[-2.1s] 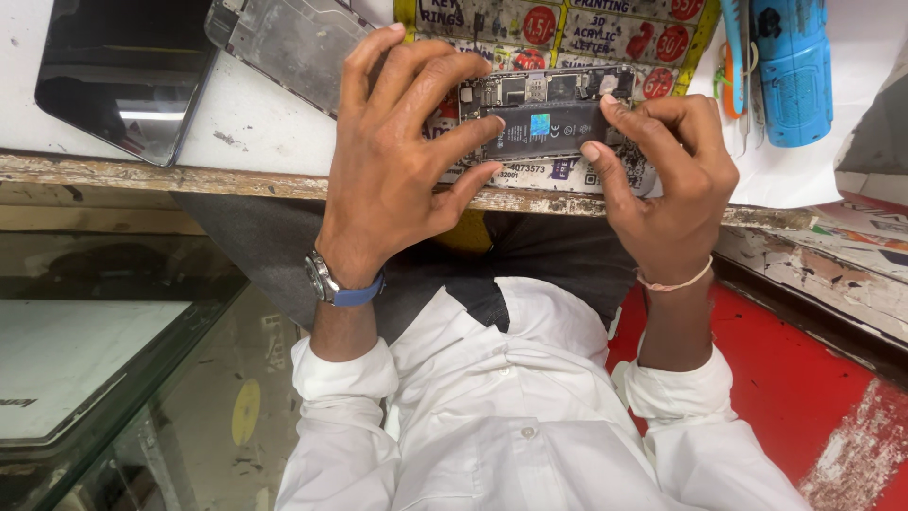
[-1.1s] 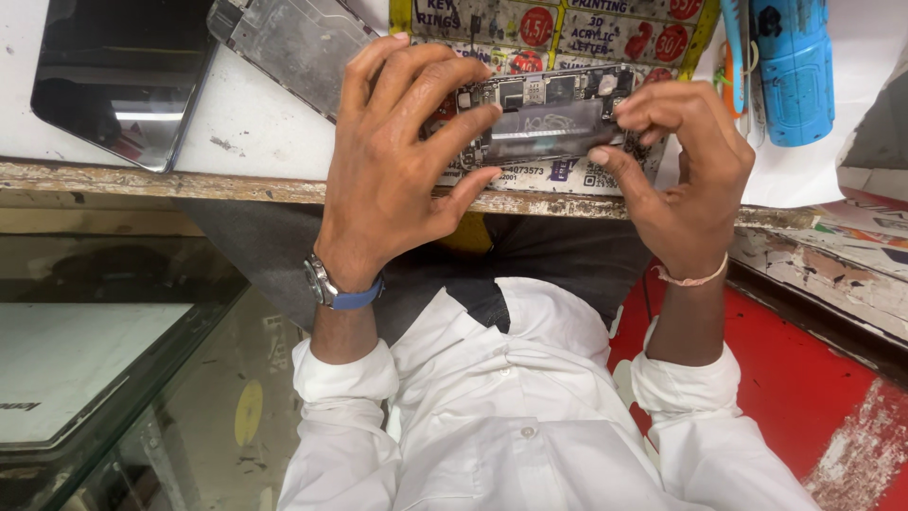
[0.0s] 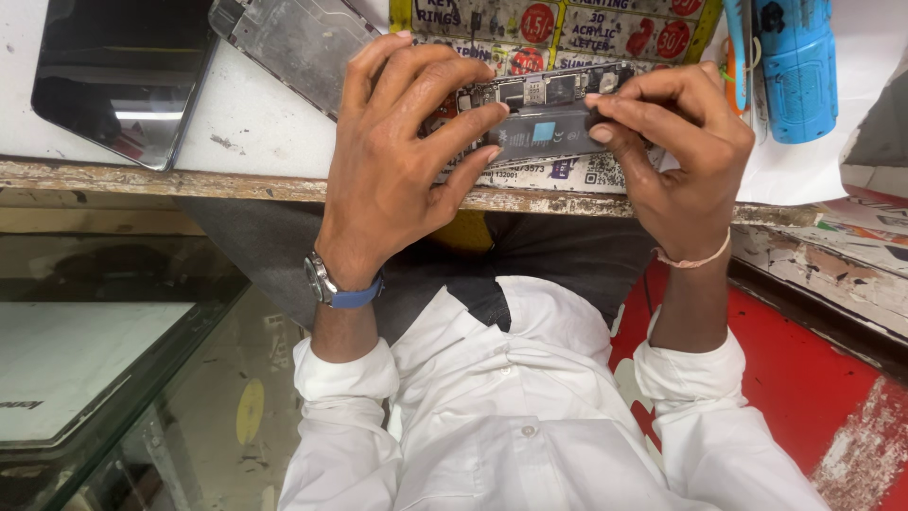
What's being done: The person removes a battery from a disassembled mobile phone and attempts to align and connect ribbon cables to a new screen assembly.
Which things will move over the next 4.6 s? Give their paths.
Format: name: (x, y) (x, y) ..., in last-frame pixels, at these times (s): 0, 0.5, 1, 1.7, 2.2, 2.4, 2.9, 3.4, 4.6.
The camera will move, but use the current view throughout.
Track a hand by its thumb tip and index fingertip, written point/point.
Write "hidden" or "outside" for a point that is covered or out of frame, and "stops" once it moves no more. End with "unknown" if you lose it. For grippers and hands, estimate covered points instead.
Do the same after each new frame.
open phone chassis with circuit board: (546, 115) (545, 114) (546, 115) (545, 117) (544, 116) (548, 116) (548, 99) (548, 96) (583, 107)
black phone battery with hologram sticker: (546, 135) (544, 134) (544, 132) (540, 134) (542, 132) (544, 132) (547, 117) (565, 87) (585, 97)
left hand: (488, 153)/(492, 119) (486, 158)/(488, 138) (488, 159)/(488, 142) (489, 166)/(486, 141) (496, 179)/(489, 141) (498, 176)/(490, 138) (535, 168)/(521, 61) (468, 165)/(520, 140) (519, 172)/(515, 120)
right hand: (590, 124)/(597, 99) (592, 120)/(607, 89) (595, 117)/(616, 79) (594, 117)/(608, 94) (584, 114)/(588, 94) (579, 131)/(586, 99) (559, 141)/(610, 85) (527, 158)/(568, 71) (560, 169)/(568, 143)

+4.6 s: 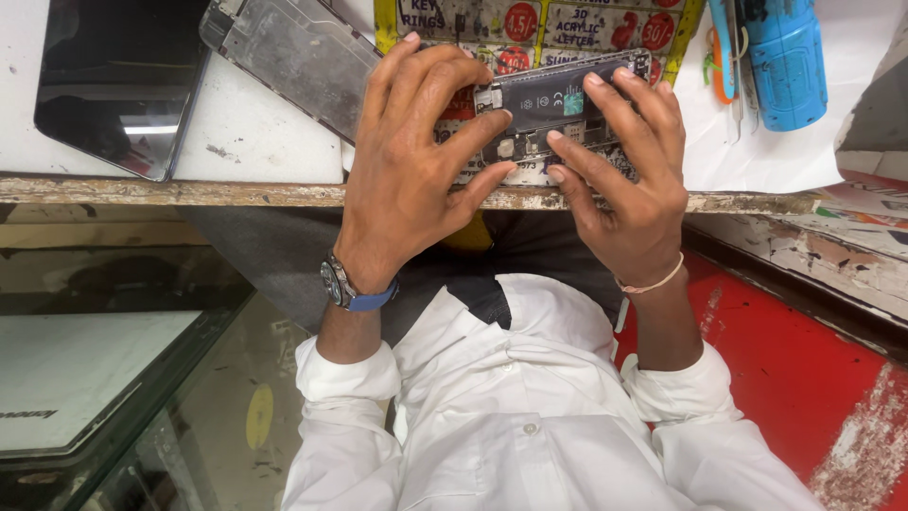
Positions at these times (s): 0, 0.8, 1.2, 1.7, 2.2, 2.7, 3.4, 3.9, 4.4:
left hand: (504, 173)/(498, 122) (505, 169)/(496, 123) (501, 172)/(496, 126) (501, 169)/(499, 130) (506, 171)/(499, 127) (503, 172)/(497, 125) (501, 173)/(492, 119) (499, 168)/(489, 119) (349, 98)/(293, 60)
right hand: (547, 169)/(553, 143) (547, 170)/(532, 143) (544, 171)/(534, 143) (593, 160)/(540, 140) (580, 178)/(529, 142) (600, 180)/(549, 142) (555, 188)/(531, 141) (582, 181)/(525, 143) (659, 100)/(651, 65)

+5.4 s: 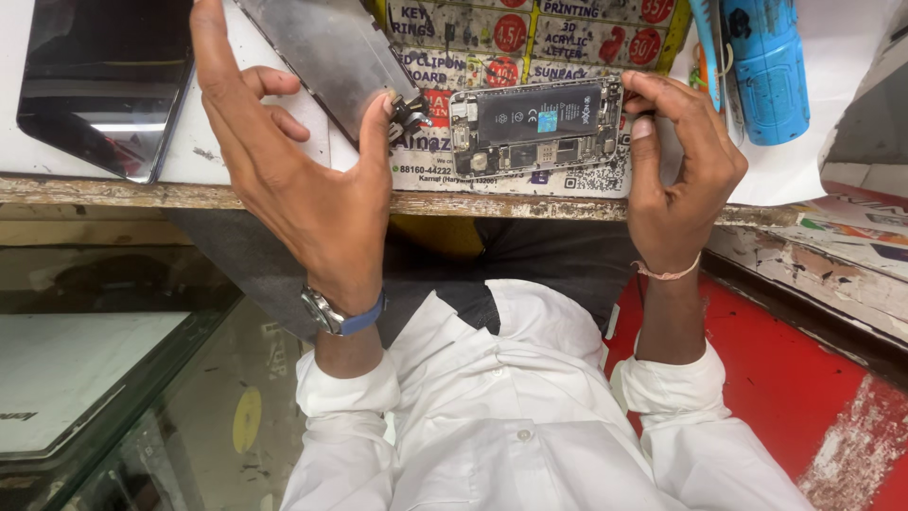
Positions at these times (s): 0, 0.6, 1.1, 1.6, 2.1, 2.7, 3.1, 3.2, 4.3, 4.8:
open phone chassis with circuit board: (536, 126) (531, 131) (526, 139) (526, 131) (518, 132) (521, 96) (524, 79) (526, 80) (526, 80) (517, 105)
black phone battery with hologram sticker: (541, 114) (533, 117) (528, 124) (531, 116) (522, 119) (526, 78) (534, 71) (536, 72) (536, 72) (522, 92)
phone screen assembly with metal backplate: (331, 54) (341, 52) (335, 37) (361, 67) (543, 191) (588, 150) (610, 156) (627, 136) (479, 255) (435, 250)
left hand: (391, 118)/(231, 30) (403, 102)/outside (392, 61)/outside (355, 92)/(342, 83) (519, 218)/(536, 212) (479, 135)/(428, 2) (453, 112)/(433, 63) (469, 147)/(443, 94) (451, 246)/(511, 224) (384, 232)/(460, 223)
right hand: (642, 115)/(634, 86) (631, 118)/(628, 86) (586, 155)/(622, 97) (556, 174)/(613, 95) (604, 199)/(630, 127) (647, 169)/(675, 120) (671, 160)/(702, 139) (678, 165)/(722, 136) (565, 237)/(598, 186) (556, 147)/(563, 60)

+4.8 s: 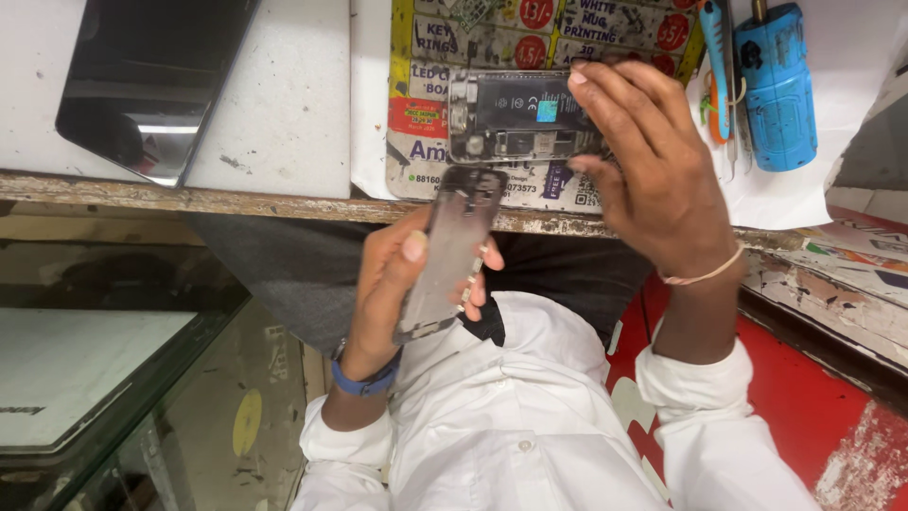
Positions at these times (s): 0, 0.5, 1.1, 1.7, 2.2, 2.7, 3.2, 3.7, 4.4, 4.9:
open phone chassis with circuit board: (533, 116) (536, 86) (561, 100) (555, 93) (551, 97) (551, 97) (548, 79) (495, 105) stops
black phone battery with hologram sticker: (539, 104) (534, 75) (558, 91) (552, 81) (542, 86) (542, 86) (536, 82) (496, 116) (494, 126) (493, 132)
phone screen assembly with metal backplate: (451, 253) (383, 230) (478, 229) (439, 153) (399, 164) (412, 174) (381, 132) (458, 155) (512, 133) (619, 109)
left hand: (404, 233)/(474, 228) (323, 218)/(416, 206) (491, 195)/(505, 152) (435, 152)/(450, 110) (392, 162)/(408, 129) (423, 165)/(414, 120) (404, 139)/(386, 88) (480, 158)/(422, 129) (491, 165)/(490, 174) (434, 107)/(419, 65)
right hand: (569, 157)/(579, 75) (479, 167)/(585, 60) (542, 187)/(594, 62) (570, 151)/(595, 116) (543, 222)/(562, 198) (531, 228)/(557, 195) (501, 153)/(575, 42) (545, 208)/(555, 129) (525, 199)/(566, 102) (679, 145)/(634, 99)

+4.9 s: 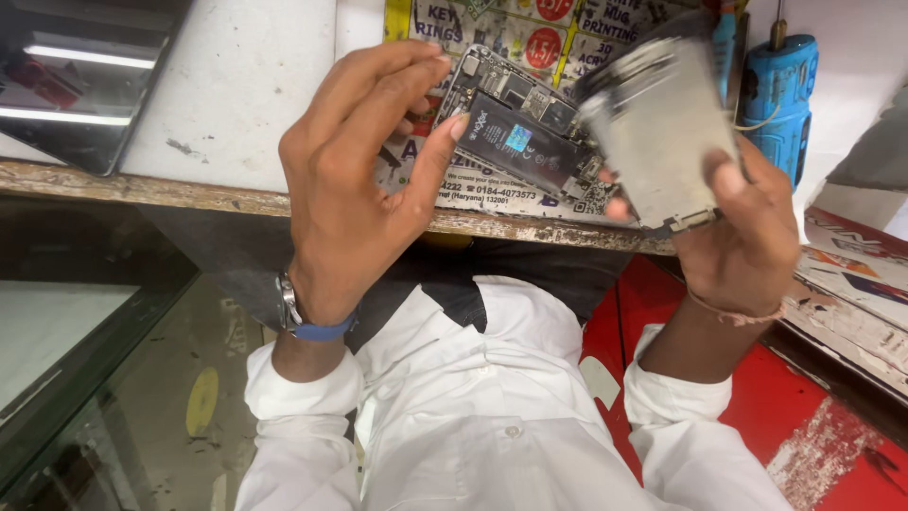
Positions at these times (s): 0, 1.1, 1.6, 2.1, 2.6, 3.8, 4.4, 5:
phone screen assembly with metal backplate: (661, 131) (617, 138) (602, 163) (600, 174) (599, 180) (624, 173) (611, 169) (605, 163)
left hand: (457, 113)/(445, 63) (508, 146)/(491, 105) (518, 174)/(512, 163) (532, 175)/(523, 158) (521, 165)/(511, 154) (524, 170)/(514, 149) (523, 160)/(521, 143) (504, 153)/(498, 129)
right hand: (724, 183)/(678, 120) (638, 178)/(658, 148) (602, 208)/(641, 176) (598, 210)/(644, 188) (602, 210)/(648, 194) (609, 202)/(637, 173) (628, 196)/(637, 156) (642, 192)/(639, 155)

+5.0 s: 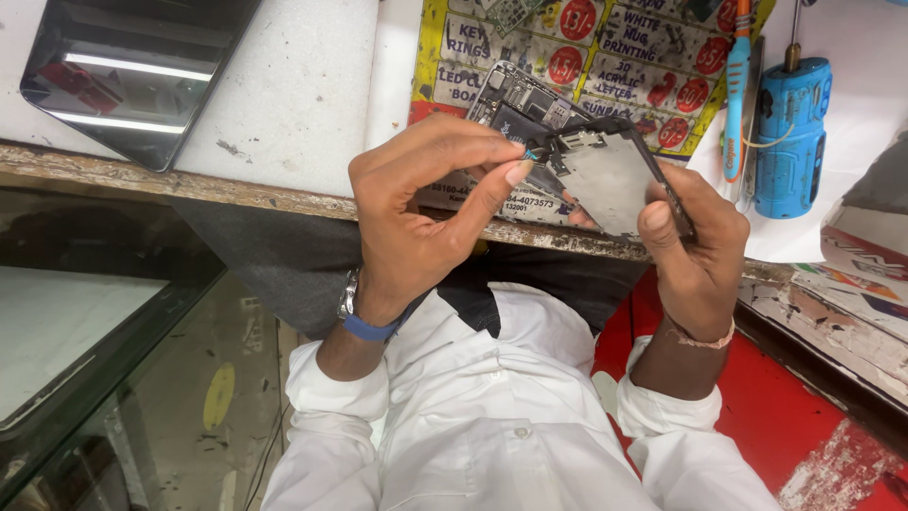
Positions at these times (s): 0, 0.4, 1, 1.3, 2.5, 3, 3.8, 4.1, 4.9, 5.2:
open phone chassis with circuit board: (546, 138) (546, 138) (534, 138) (542, 145) (549, 154) (549, 154) (554, 159) (555, 155) (561, 144) (561, 144)
black phone battery with hologram sticker: (532, 149) (532, 149) (529, 151) (531, 159) (542, 168) hidden hidden (548, 168) (552, 161) (552, 161)
phone screen assembly with metal backplate: (613, 177) (611, 204) (657, 157) (686, 152) (610, 164) (566, 162) (554, 175) (564, 193) (564, 227) (563, 228)
left hand: (517, 166)/(513, 143) (527, 200)/(519, 192) (474, 175)/(479, 57) (486, 185)/(506, 67) (492, 197)/(497, 80) (472, 208)/(494, 49) (489, 230)/(491, 109) (492, 222)/(460, 158) (483, 239)/(485, 229) (482, 249)/(490, 238)
right hand: (648, 205)/(645, 171) (679, 239)/(642, 188) (706, 211)/(669, 163) (737, 204)/(694, 151) (622, 231)/(643, 132) (558, 207)/(604, 124) (544, 209)/(593, 149) (567, 208)/(596, 198) (571, 235)/(578, 234) (570, 234)/(576, 233)

